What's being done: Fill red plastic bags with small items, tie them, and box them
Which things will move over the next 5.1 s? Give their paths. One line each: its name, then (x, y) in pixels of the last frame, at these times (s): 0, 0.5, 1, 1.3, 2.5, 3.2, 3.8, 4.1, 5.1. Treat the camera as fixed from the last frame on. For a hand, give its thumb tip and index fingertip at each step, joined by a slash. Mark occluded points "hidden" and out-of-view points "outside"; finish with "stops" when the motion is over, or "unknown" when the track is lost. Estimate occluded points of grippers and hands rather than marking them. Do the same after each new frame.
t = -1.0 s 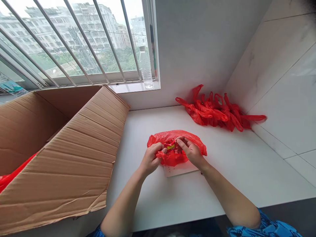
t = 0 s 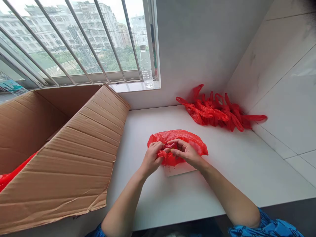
red snack packet with yellow lettering: (168, 148) (168, 148) (169, 150) (169, 155) (171, 150) hidden hidden hidden hidden
dark red snack packet with white lettering: hidden hidden hidden hidden hidden (178, 151) (179, 153) (179, 146) (171, 149)
left hand: (166, 149)/(164, 155) (166, 150)/(166, 154) (166, 150)/(166, 154) (166, 149)/(165, 153) (167, 152)/(166, 157) (148, 148)/(161, 146) (146, 153)/(161, 150) (150, 152)/(161, 150) (162, 149)/(162, 155)
right hand: (171, 151)/(168, 145) (172, 149)/(171, 148) (174, 150)/(170, 146) (172, 155)/(171, 155) (175, 146)/(174, 147) (184, 139)/(181, 143) (179, 158)/(177, 154) (177, 148)/(176, 147) (177, 144)/(174, 149)

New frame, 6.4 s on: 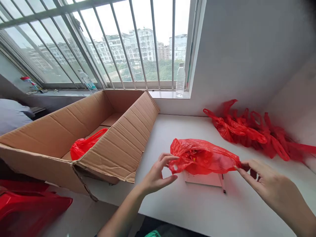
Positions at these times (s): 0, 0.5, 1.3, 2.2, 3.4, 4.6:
red plastic bag of snacks: (201, 157) (203, 146) (199, 142) (194, 144) (196, 160) (191, 158)
left hand: (176, 176)/(180, 161) (191, 131)/(188, 116) (197, 140)/(197, 118) (187, 124)/(193, 124) (183, 141)/(181, 139) (191, 154)/(191, 148)
right hand: (237, 170)/(240, 166) (226, 126)/(223, 124) (198, 132)/(190, 130) (202, 134)/(196, 134) (211, 168)/(210, 147) (191, 158)/(190, 147)

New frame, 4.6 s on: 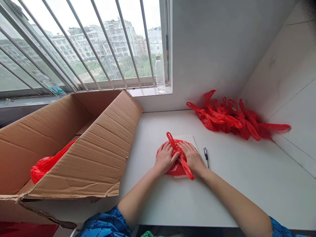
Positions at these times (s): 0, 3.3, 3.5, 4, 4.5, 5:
red plastic bag of snacks: (176, 159) (43, 164) stops
red plastic bag of snacks: (210, 120) (210, 120) (210, 120) (209, 115) (171, 149) (178, 150)
right hand: (179, 156)/(177, 145) (196, 148)/(194, 149) (199, 129)/(199, 124) (198, 122)/(200, 113) (189, 143)/(188, 147) (181, 150)/(178, 149)

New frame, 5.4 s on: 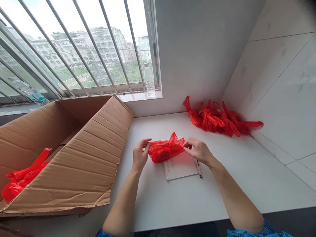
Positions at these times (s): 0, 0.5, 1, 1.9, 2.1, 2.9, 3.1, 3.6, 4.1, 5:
red plastic bag of snacks: (166, 150) (168, 151) (166, 152) (158, 157) (164, 157) (165, 152) (164, 150) (167, 151) stops
left hand: (151, 143)/(152, 140) (158, 146)/(160, 146) (153, 148)/(156, 146) (139, 158)/(142, 167) (146, 157)/(152, 164) (156, 157)/(154, 152) (159, 156)/(157, 149) (161, 157)/(162, 149) (155, 150)/(157, 151) (158, 152)/(158, 150)
right hand: (184, 147)/(185, 149) (179, 145)/(179, 147) (183, 142)/(183, 144) (172, 159)/(174, 157) (178, 163)/(182, 156) (180, 160)/(181, 154) (171, 152)/(172, 150) (176, 149)/(172, 144) (178, 152)/(177, 155) (176, 158)/(176, 155)

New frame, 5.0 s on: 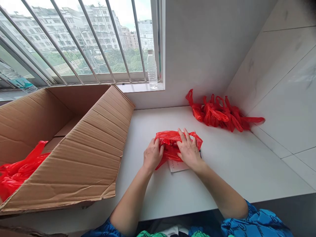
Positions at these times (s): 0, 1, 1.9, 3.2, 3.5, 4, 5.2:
dark wrapped snack packet: hidden hidden (169, 144) (172, 149) (175, 149) (176, 147) (174, 150)
left hand: (161, 145)/(161, 143) (161, 146)/(162, 144) (168, 145)/(167, 146) (174, 151)/(171, 153) (175, 151)/(171, 156) (173, 149)/(176, 155) (179, 154)/(177, 161)
right hand: (179, 150)/(180, 148) (175, 147)/(174, 149) (183, 138)/(181, 138) (175, 142)/(176, 147) (176, 140)/(178, 146) (179, 137)/(179, 144) (176, 140)/(180, 150)

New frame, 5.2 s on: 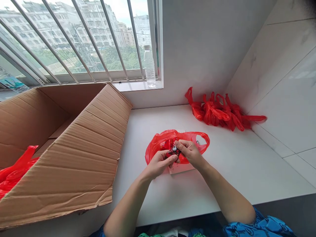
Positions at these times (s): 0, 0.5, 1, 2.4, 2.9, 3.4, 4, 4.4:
red plastic bag of snacks: (172, 145) (172, 145) (172, 145) (172, 150) (174, 149) (174, 149) (173, 146) (177, 140)
dark wrapped snack packet: (173, 152) (173, 150) (172, 148) (178, 144) stops
right hand: (176, 143)/(180, 152) (182, 137)/(184, 151) (177, 140)/(180, 148) (203, 130)/(199, 131) (204, 129)/(200, 130) (204, 128)/(202, 127) (198, 131)/(200, 135) (208, 122)/(205, 121)

